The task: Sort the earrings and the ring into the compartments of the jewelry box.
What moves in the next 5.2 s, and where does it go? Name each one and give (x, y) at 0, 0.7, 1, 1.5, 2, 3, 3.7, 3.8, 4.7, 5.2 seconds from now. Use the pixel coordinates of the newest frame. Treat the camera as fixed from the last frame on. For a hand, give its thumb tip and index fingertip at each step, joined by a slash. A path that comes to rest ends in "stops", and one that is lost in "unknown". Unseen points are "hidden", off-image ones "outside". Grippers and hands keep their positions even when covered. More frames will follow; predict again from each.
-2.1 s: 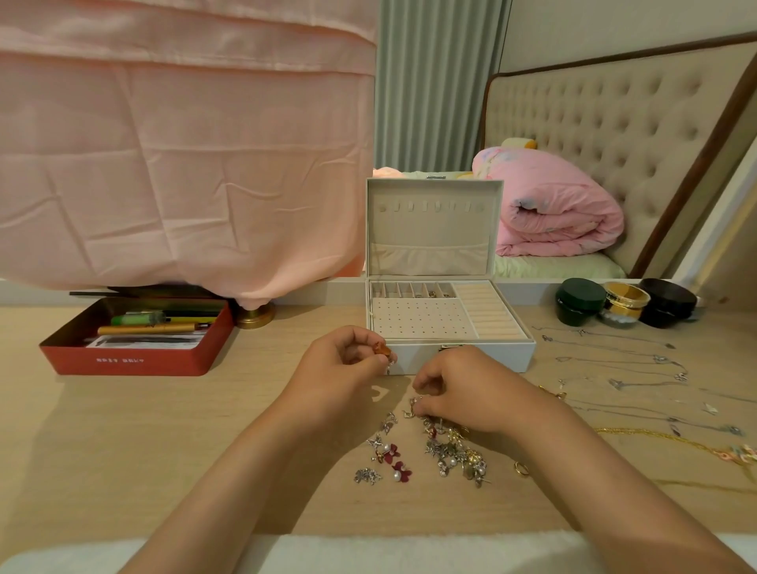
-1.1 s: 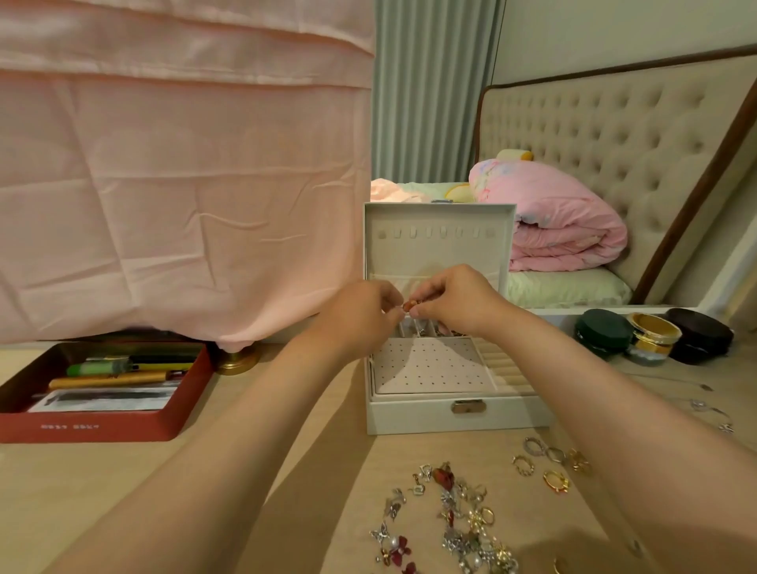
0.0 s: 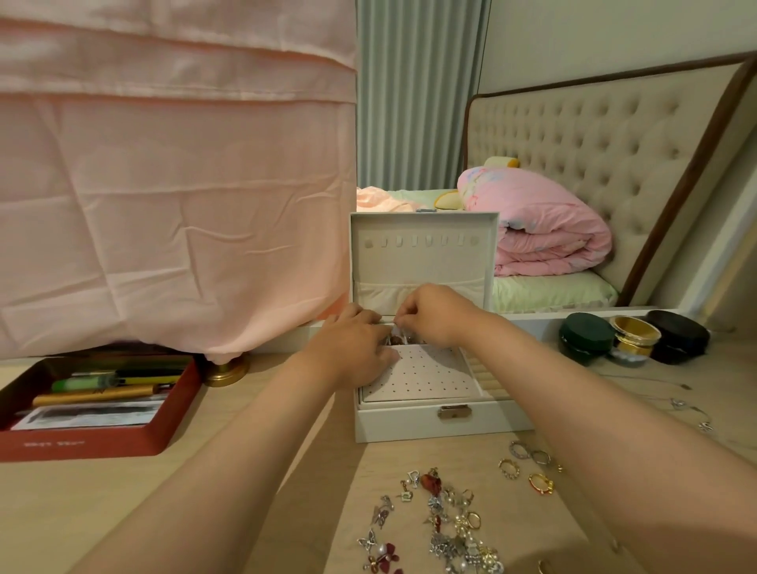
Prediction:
dark red flower earring: (432, 483) (426, 478) (412, 448) (406, 376) (398, 316) (397, 334) stops
small silver heart earring: (413, 478) (413, 478) (413, 478) (413, 478) (413, 478) (413, 478) (420, 472) (417, 473) (419, 399) (422, 302)
left hand: (395, 346)/(393, 332) (401, 430)/(404, 430) (409, 454)/(417, 433) (400, 378)/(396, 381) (374, 324)/(400, 314) (389, 336)/(392, 326) (419, 475)/(426, 456) (424, 479)/(428, 459) (410, 402)/(411, 394) (426, 293)/(417, 296)
right hand: (402, 321)/(403, 332) (420, 488)/(415, 469) (417, 454)/(414, 456) (412, 377)/(405, 371) (408, 317)/(402, 322) (417, 325)/(407, 324) (423, 477)/(426, 474) (422, 471)/(427, 468) (428, 410)/(417, 396) (422, 306)/(421, 303)

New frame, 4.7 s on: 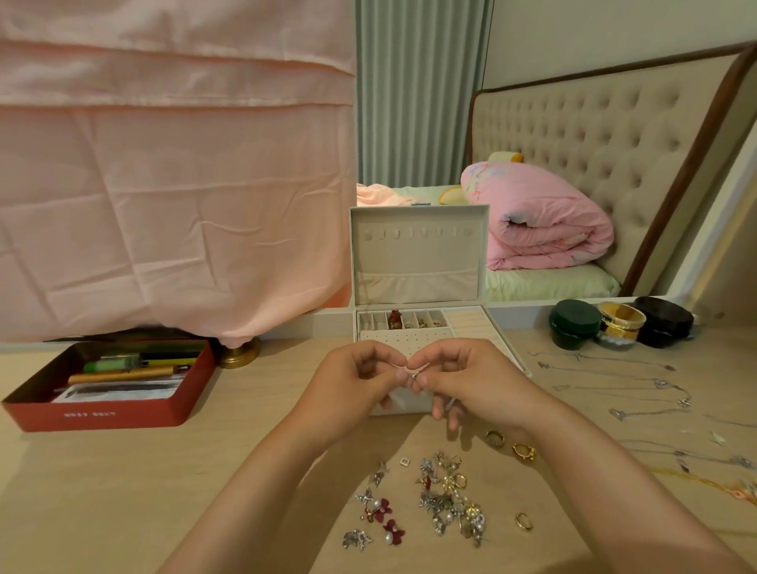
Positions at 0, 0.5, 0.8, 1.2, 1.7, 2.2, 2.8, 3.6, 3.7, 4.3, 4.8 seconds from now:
small silver heart earring: (410, 373) (416, 288) (413, 312) (406, 317) hidden hidden hidden hidden hidden hidden hidden
red bow pearl earring: (378, 508) (378, 508) (378, 508) (378, 508) (378, 508) (378, 508) (384, 507) (372, 415) (375, 408) (382, 345) (357, 323)
left hand: (402, 375)/(403, 368) (419, 279)/(411, 283) (394, 303)/(404, 302) (397, 318)/(401, 324) (399, 365)/(403, 369) (380, 474)/(369, 462) (386, 510)/(393, 490) (361, 406)/(367, 414) (364, 405)/(373, 399) (381, 345)/(388, 348) (355, 328)/(360, 317)
right hand: (419, 383)/(409, 370) (415, 292)/(415, 289) (416, 303)/(413, 303) (412, 317)/(404, 308) (412, 369)/(405, 369) (376, 472)/(370, 468) (426, 463)/(417, 453) (378, 416)/(368, 416) (383, 407)/(373, 404) (385, 351)/(381, 340) (361, 321)/(356, 314)

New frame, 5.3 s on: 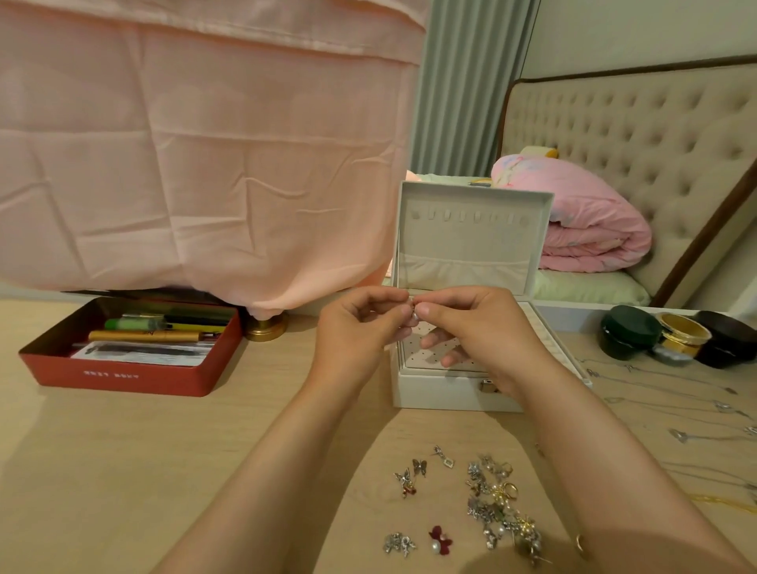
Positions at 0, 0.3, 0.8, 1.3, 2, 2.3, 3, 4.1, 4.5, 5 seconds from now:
red bow pearl earring: (413, 308) (418, 337) (412, 347) stops
red bow pearl earring: (440, 541) (440, 541) (440, 541) (440, 541) (440, 541) (438, 543) (425, 402) (434, 356) (419, 328) (408, 333)
left hand: (408, 311)/(405, 296) (401, 328)/(405, 321) (395, 341)/(405, 342) (406, 341)/(411, 339) (424, 444)/(419, 450) (409, 475)/(411, 474) (418, 414)/(423, 405) (433, 359)/(434, 355) (395, 328)/(404, 322) (401, 329)/(406, 320)
right hand: (418, 310)/(412, 302) (419, 338)/(414, 332) (415, 348)/(407, 344) (414, 343)/(407, 344) (449, 552)/(426, 514) (445, 561)/(427, 536) (429, 405)/(426, 397) (441, 354)/(435, 343) (420, 328)/(413, 320) (412, 336)/(401, 329)

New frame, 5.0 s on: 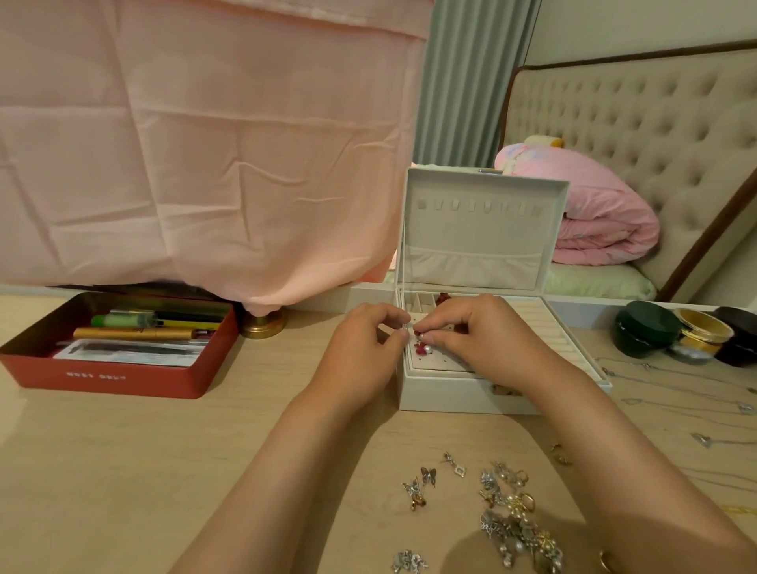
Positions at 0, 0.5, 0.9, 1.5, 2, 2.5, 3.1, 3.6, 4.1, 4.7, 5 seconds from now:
silver butterfly earring: (428, 476) (428, 476) (428, 476) (423, 467) (432, 404) (431, 390) (431, 392) (457, 338) (453, 336) (443, 351) (449, 356)
left hand: (407, 327)/(412, 318) (412, 330)/(416, 329) (417, 326)/(422, 327) (412, 448)/(418, 446) (429, 407)/(433, 404) (421, 386)/(431, 382) (432, 401)/(432, 390) (463, 345)/(458, 351) (425, 334)/(428, 322) (431, 348)/(432, 325) (434, 351)/(433, 343)
right hand: (419, 335)/(408, 328) (428, 332)/(412, 332) (457, 341)/(446, 338) (424, 470)/(415, 464) (438, 398)/(435, 403) (439, 389)/(434, 386) (431, 402)/(437, 385) (462, 342)/(462, 327) (454, 339)/(447, 325) (448, 348)/(435, 344) (460, 350)/(450, 350)

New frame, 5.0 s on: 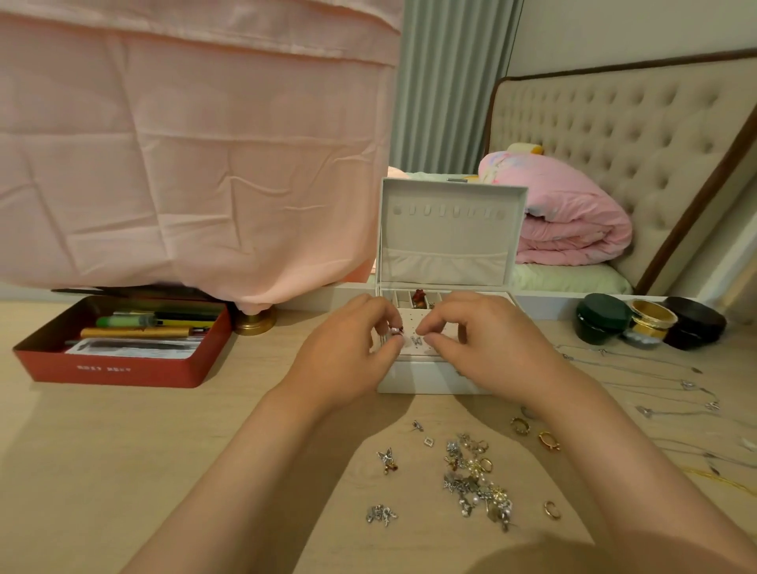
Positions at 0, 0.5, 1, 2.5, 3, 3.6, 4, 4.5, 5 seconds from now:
silver butterfly earring: (387, 457) (387, 457) (388, 434) (400, 355) (431, 328) (408, 342) (414, 344) stops
left hand: (403, 336)/(401, 329) (375, 430)/(378, 431) (383, 430)/(385, 428) (396, 358)/(398, 360) (399, 329)/(405, 319) (400, 338)/(406, 327) (409, 337)/(414, 330) (412, 338)/(413, 339) (413, 337)/(416, 333)
right hand: (425, 335)/(416, 335) (384, 441)/(372, 439) (388, 424)/(387, 426) (402, 361)/(399, 351) (434, 328)/(428, 320) (418, 341)/(408, 339) (423, 339)/(416, 338) (422, 329)/(415, 330) (423, 328)/(413, 326)

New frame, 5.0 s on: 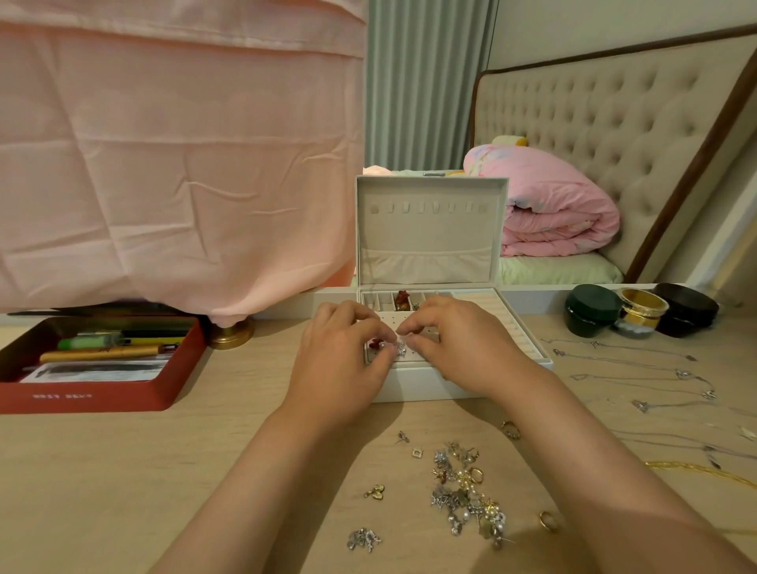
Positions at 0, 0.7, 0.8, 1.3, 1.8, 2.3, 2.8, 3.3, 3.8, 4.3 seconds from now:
silver crystal stud earring: (357, 538) (357, 538) (357, 538) (369, 492) (368, 420) (364, 415) (360, 407) (426, 326) (405, 346) (413, 347)
left hand: (394, 343)/(397, 338) (364, 455)/(363, 463) (350, 503)/(355, 505) (373, 523)/(364, 497) (366, 429)/(368, 408) (352, 417)/(354, 394) (356, 411)/(366, 423) (387, 335)/(393, 328) (392, 345)/(387, 318) (385, 348)/(380, 315)
right hand: (405, 332)/(395, 331) (375, 477)/(364, 465) (367, 545)/(355, 512) (367, 491)/(369, 489) (371, 416)/(366, 430) (370, 419)/(355, 402) (362, 413)/(357, 402) (426, 324)/(420, 315) (411, 342)/(399, 338) (417, 328)/(403, 322)

